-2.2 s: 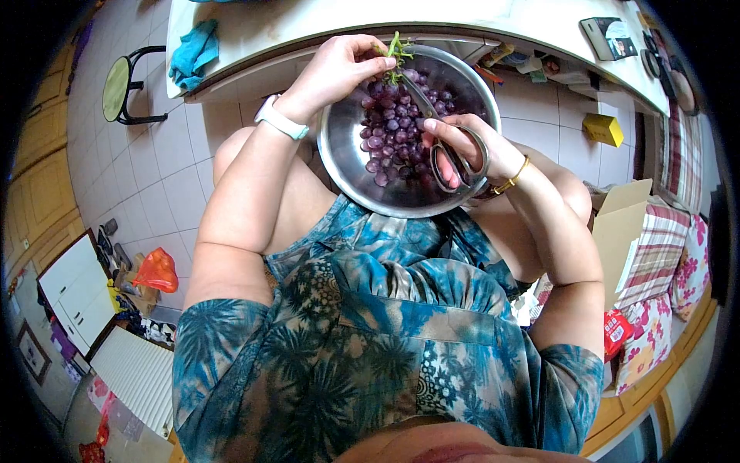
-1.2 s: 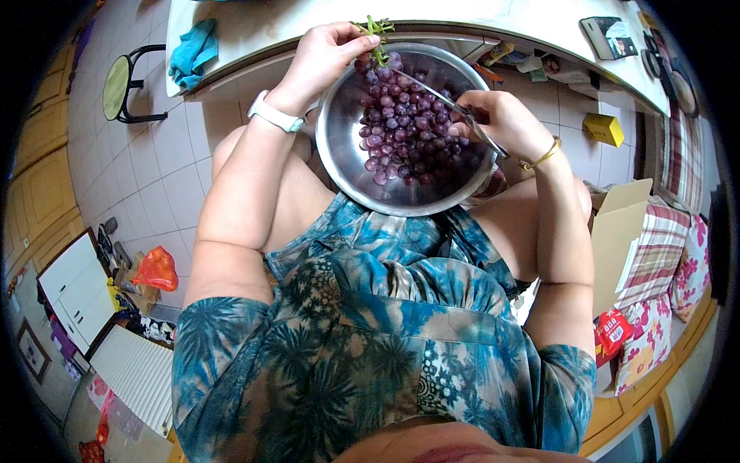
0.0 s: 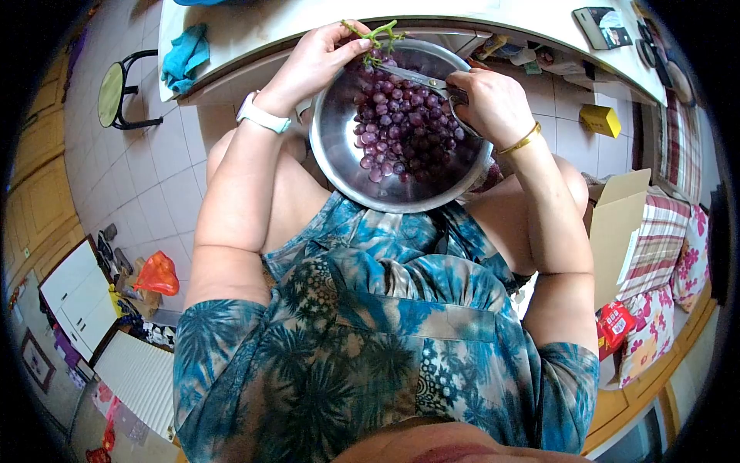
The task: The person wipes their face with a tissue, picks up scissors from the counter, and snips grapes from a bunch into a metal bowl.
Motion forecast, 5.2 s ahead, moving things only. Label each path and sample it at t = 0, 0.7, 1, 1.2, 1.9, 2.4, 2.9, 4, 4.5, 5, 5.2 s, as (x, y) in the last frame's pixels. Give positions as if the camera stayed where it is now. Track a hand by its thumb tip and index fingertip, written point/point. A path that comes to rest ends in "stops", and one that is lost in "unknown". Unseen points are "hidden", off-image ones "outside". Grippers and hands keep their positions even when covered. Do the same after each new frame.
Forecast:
bunch of purple grapes on a green stem: (376, 53) (382, 69) (385, 69) (386, 69) (388, 70) (388, 70) (389, 70) (370, 58) stops
metal scissors: (442, 87) (438, 96) (441, 102) (440, 101) (443, 103) (443, 102) (440, 100) (428, 111) (426, 110) (430, 109) (443, 110)
left hand: (370, 44)/(371, 42) (382, 60)/(384, 56) (383, 61)/(385, 56) (384, 62)/(385, 58) (383, 62)/(384, 59) (381, 63)/(383, 59) (383, 63)/(384, 58) (370, 44)/(370, 41) stops
right hand: (466, 105)/(457, 82) (454, 111)/(448, 87) (443, 121)/(447, 95) (447, 119)/(446, 95) (454, 124)/(453, 97) (453, 122)/(453, 94) (459, 119)/(451, 94) (416, 103)/(428, 137) (413, 104)/(428, 135) (412, 113)/(432, 133) (427, 118)/(448, 133)

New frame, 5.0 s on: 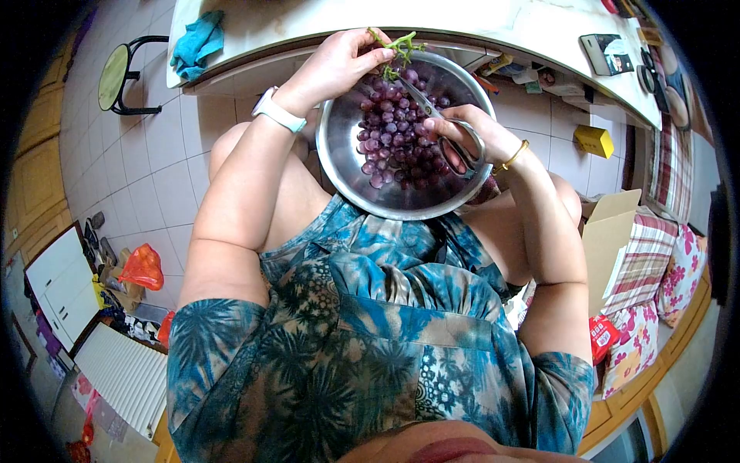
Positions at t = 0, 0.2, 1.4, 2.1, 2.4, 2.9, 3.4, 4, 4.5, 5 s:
bunch of purple grapes on a green stem: (392, 65) (390, 66) (388, 62) (398, 65) (396, 61) (406, 52) (407, 44) (412, 42) (410, 39) (393, 41)
metal scissors: (441, 122) (453, 123) (450, 105) (451, 105) (462, 105) (461, 58) (428, 39) (445, 33) (443, 32) (451, 52)
left hand: (394, 54)/(393, 52) (390, 54)/(391, 52) (396, 48)/(384, 49) (408, 53)/(397, 50) (407, 51)/(395, 46) (417, 46)/(403, 41) (410, 38)/(406, 35) (407, 46)/(411, 33) (407, 48)/(402, 25) (405, 36)/(388, 30)
right hand: (424, 124)/(440, 145) (438, 130)/(455, 146) (455, 131)/(461, 102) (452, 131)/(461, 99) (458, 129)/(466, 104) (432, 79)/(449, 54) (419, 56)/(430, 33) (423, 43)/(430, 21) (421, 41)/(431, 18) (419, 63)/(444, 36)

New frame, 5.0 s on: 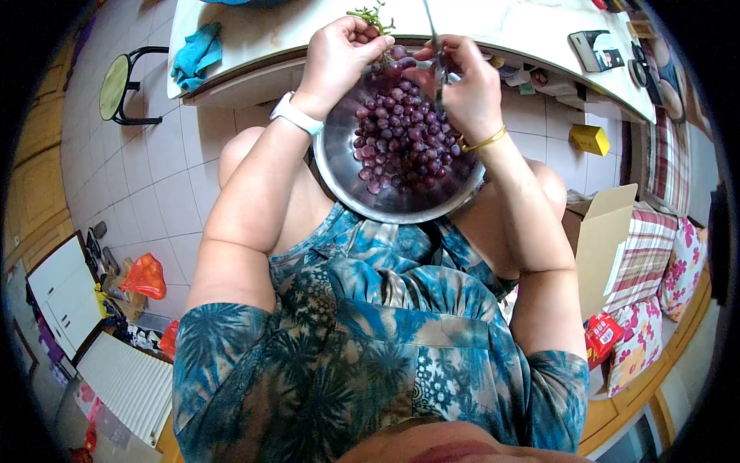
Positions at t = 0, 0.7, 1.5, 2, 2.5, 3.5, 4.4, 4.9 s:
bunch of purple grapes on a green stem: (384, 50) (385, 48) (383, 52) (392, 60) (396, 65) (399, 73) (403, 78) (406, 81)
metal scissors: (438, 58) (430, 56) (467, 114) (462, 124) (461, 128) (458, 129) (457, 119) (462, 119)
left hand: (395, 44)/(379, 38) (392, 37)/(383, 35) (384, 48)/(381, 39) (392, 63)/(389, 55) (397, 71)/(391, 63) (402, 77)/(394, 66) (402, 86)/(400, 68) (404, 86)/(401, 69)
right hand: (408, 70)/(431, 43) (402, 67)/(423, 40) (456, 130)/(468, 130) (448, 136)/(464, 145) (447, 141)/(465, 147) (446, 145)/(461, 141) (474, 136)/(469, 115) (471, 141)/(474, 115)

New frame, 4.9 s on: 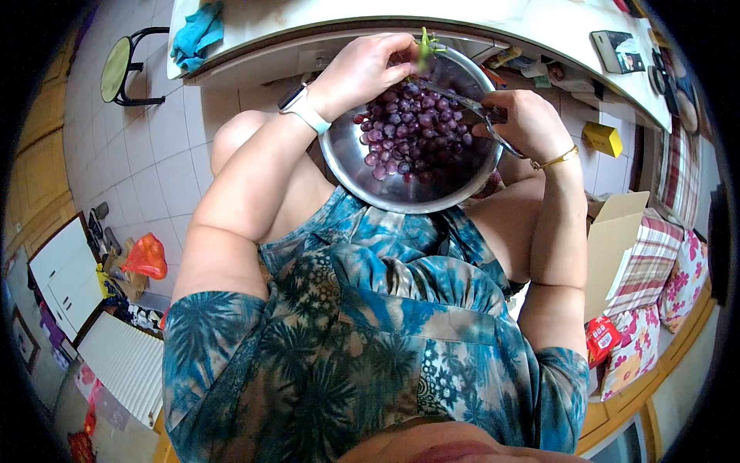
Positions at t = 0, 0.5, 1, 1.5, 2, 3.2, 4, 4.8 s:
bunch of purple grapes on a green stem: (420, 64) (421, 66) (421, 67) (414, 67) (401, 54) (398, 53) (399, 50) (398, 46)
metal scissors: (476, 108) (477, 111) (476, 111) (473, 113) (473, 117) (468, 113) (491, 115) (462, 103)
left hand: (416, 70)/(415, 51) (418, 70)/(417, 53) (420, 71)/(418, 54) (416, 65)/(413, 53) (405, 49)/(395, 43) (402, 46)/(396, 39) (401, 40)/(398, 38) (402, 40)/(398, 38)
right hand: (485, 131)/(490, 104) (477, 133)/(484, 107) (480, 131)/(486, 107) (481, 132)/(484, 109) (458, 135)/(476, 138) (450, 129)/(471, 133) (470, 129)/(489, 131) (457, 126)/(474, 99)

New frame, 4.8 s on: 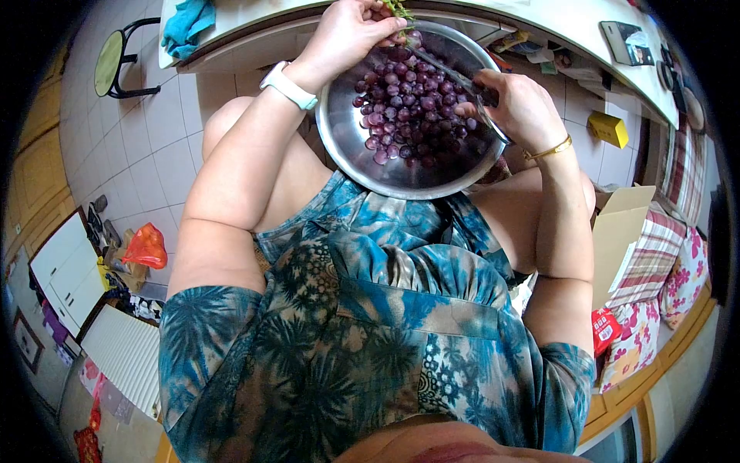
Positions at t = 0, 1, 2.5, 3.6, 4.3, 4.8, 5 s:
bunch of purple grapes on a green stem: (399, 25) (397, 25) (396, 27) (398, 24) (413, 3) (428, 7) (423, 6)
metal scissors: (467, 86) (490, 96) (455, 91) (478, 67) (457, 21) (476, 2) (472, 10)
left hand: (403, 19)/(399, 18) (395, 8)/(397, 4) (392, 10)/(395, 10) (386, 0)/outside (421, 0)/outside (428, 21)/(423, 4) (427, 17)/(424, 3)
right hand: (462, 110)/(479, 82) (465, 102)/(476, 111) (449, 78)/(445, 115) (442, 80)/(455, 82) (422, 22)/outside (441, 8)/outside (436, 11)/outside

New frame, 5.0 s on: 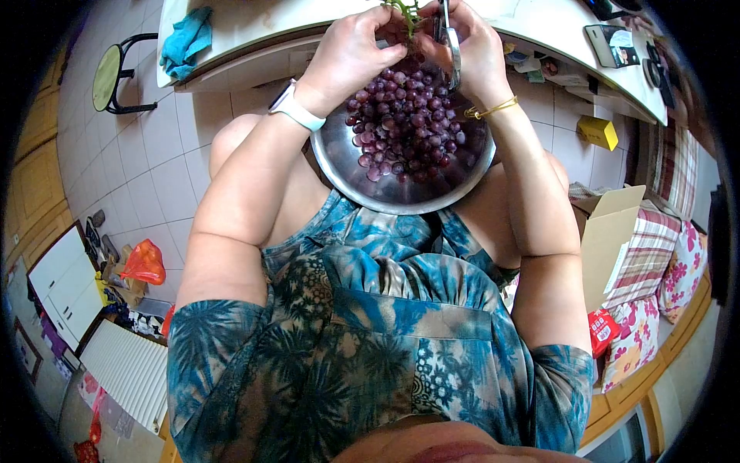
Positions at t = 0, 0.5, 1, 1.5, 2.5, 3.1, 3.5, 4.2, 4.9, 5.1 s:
bunch of purple grapes on a green stem: (407, 28) (387, 31) (383, 26) (385, 24) (386, 22) (385, 20) (387, 19) (388, 18) (385, 15) (382, 16)
metal scissors: (449, 35) (474, 60) (539, 38) (525, 0) stops
left hand: (410, 39)/(407, 25) (397, 24)/(390, 19) (395, 21)/(391, 19) (397, 30)/(393, 18) (391, 31)/(389, 21) (393, 30)/(392, 20) (396, 31)/(395, 20) (395, 30)/(396, 19) (395, 27)/(393, 17) (393, 30)/(388, 17)
right hand: (419, 32)/(429, 11) (448, 58)/(450, 66) (527, 33)/(538, 25) (533, 11)/(540, 2) unknown

